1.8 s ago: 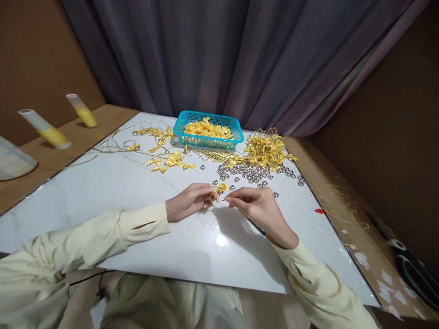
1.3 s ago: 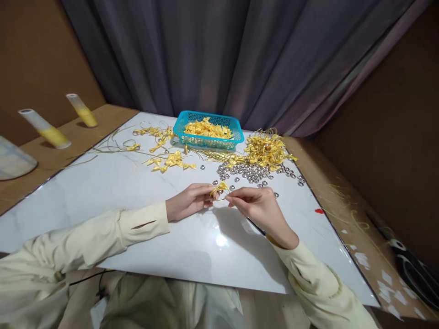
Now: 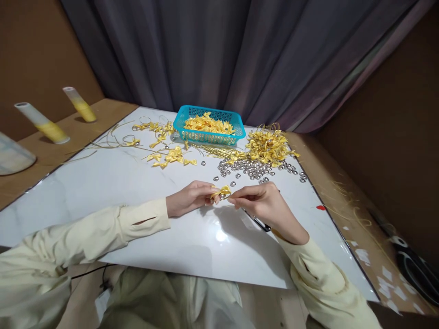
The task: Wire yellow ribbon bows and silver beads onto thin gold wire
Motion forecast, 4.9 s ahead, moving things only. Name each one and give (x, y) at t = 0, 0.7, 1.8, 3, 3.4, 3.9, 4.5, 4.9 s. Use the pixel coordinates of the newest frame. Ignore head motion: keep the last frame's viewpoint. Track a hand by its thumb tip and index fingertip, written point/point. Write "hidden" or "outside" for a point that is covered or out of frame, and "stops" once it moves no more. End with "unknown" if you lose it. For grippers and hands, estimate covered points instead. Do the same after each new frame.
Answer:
yellow ribbon bow with gold wire loop and silver bead: (222, 193) (223, 201) (221, 193) (218, 204) stops
left hand: (219, 191)/(216, 201) (221, 198)/(217, 209) (220, 191)/(216, 201) (223, 200)/(215, 208) (221, 199)/(217, 207) stops
right hand: (232, 199)/(229, 205) (232, 209)/(231, 214) (225, 201)/(229, 202) (219, 196)/(226, 202) (219, 196)/(227, 201) (219, 195)/(228, 204) (221, 192)/(227, 200) (218, 197)/(225, 206)

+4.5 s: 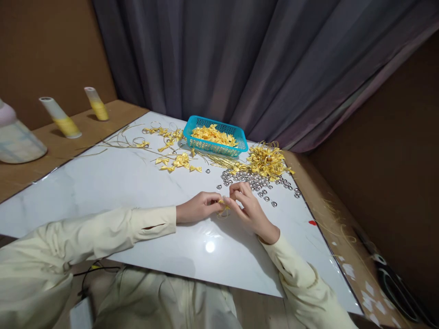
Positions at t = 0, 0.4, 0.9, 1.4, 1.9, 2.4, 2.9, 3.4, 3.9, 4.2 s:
yellow ribbon bow with gold wire loop and silver bead: (224, 207) (223, 210) (225, 209) (225, 211) (226, 212) (226, 214) (228, 216) (227, 216) (227, 214) (226, 213)
left hand: (225, 206)/(222, 212) (224, 208)/(223, 214) (224, 208)/(221, 215) (224, 209)/(219, 216) (226, 210)/(220, 218) (228, 212)/(221, 221) stops
right hand: (227, 199)/(232, 208) (224, 204)/(229, 213) (253, 188)/(256, 200) (267, 181)/(268, 196) (235, 203)/(242, 215) (233, 218)/(243, 226) (235, 221)/(245, 228) (251, 201)/(253, 213) (245, 208)/(250, 218) (233, 216)/(238, 224)

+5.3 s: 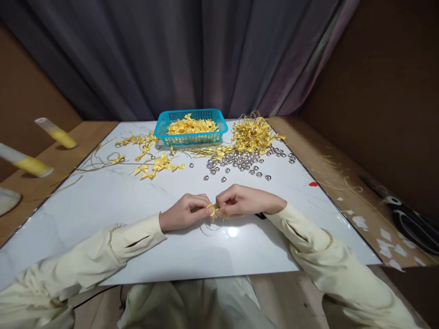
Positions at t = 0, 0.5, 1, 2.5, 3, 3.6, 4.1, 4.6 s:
yellow ribbon bow with gold wire loop and silver bead: (213, 211) (214, 213) (214, 215) (211, 194) stops
left hand: (215, 210)/(213, 222) (215, 213)/(212, 223) (214, 212)/(211, 220) (209, 193)/(208, 202) stops
right hand: (221, 214)/(232, 215) (222, 216)/(233, 216) (221, 216)/(234, 216) (215, 198)/(215, 202) (218, 199)/(216, 204) stops

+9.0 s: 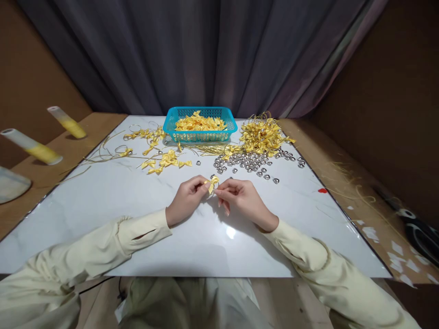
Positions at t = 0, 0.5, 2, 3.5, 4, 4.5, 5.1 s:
yellow ribbon bow with gold wire loop and silver bead: (213, 185) (214, 184) (216, 182) (213, 192) (214, 193) (214, 193) (215, 197)
left hand: (210, 183)/(209, 191) (211, 182)/(209, 192) (210, 181)/(209, 190) (217, 194)/(213, 202) (218, 194)/(215, 202) stops

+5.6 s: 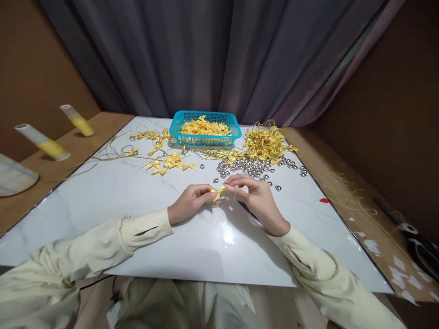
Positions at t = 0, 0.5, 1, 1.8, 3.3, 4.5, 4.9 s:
right hand: (227, 188)/(227, 192) (221, 197)/(220, 202) (222, 196)/(221, 202) (222, 195)/(222, 204) (225, 198)/(222, 203) (228, 194)/(223, 199) (227, 194)/(223, 199)

